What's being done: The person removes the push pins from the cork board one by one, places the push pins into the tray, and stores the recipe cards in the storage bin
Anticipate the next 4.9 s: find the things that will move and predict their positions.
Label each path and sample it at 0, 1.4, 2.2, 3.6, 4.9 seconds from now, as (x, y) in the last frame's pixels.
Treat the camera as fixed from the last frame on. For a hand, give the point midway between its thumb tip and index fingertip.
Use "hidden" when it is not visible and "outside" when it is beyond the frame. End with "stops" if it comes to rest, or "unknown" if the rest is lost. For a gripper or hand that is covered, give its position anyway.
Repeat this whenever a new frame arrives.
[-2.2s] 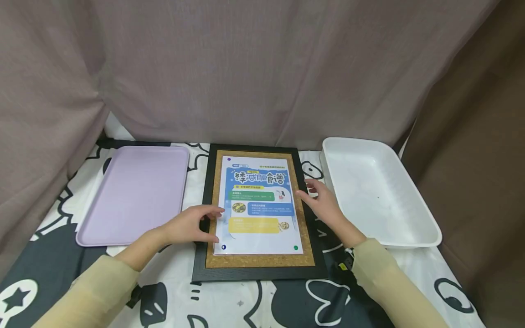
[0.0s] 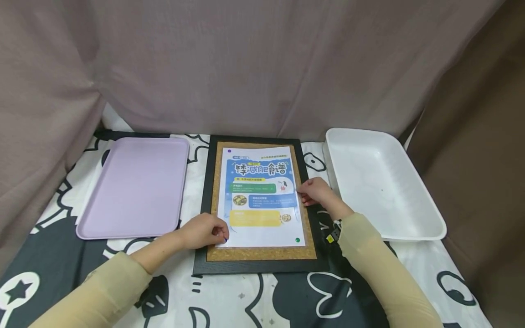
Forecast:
blue push pin: (225, 240) hidden hidden (166, 184) (166, 184)
left hand: (235, 240) (218, 206) (177, 176) (180, 173) (306, 232)

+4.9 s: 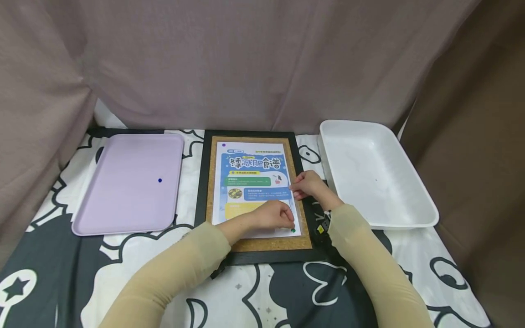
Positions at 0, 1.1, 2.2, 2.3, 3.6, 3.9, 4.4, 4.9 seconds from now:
green push pin: (293, 231) (292, 230) hidden hidden hidden hidden hidden (155, 191)
left hand: (301, 224) (300, 231) (267, 192) (259, 189) (179, 179) (170, 184) (165, 190) (169, 172)

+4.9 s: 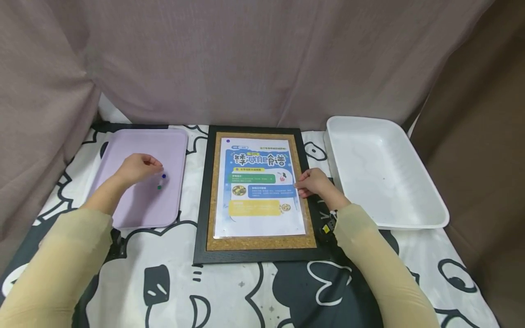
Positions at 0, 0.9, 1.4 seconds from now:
left hand: (173, 169) (229, 140) (234, 144)

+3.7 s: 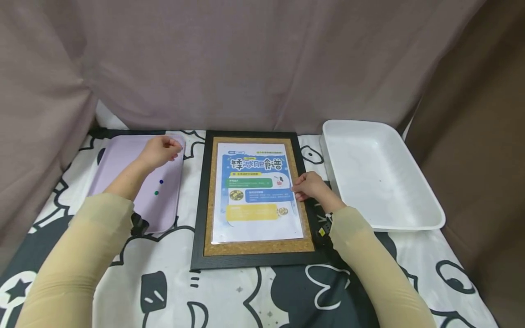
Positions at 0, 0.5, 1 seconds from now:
left hand: (191, 149) (175, 158) (170, 165)

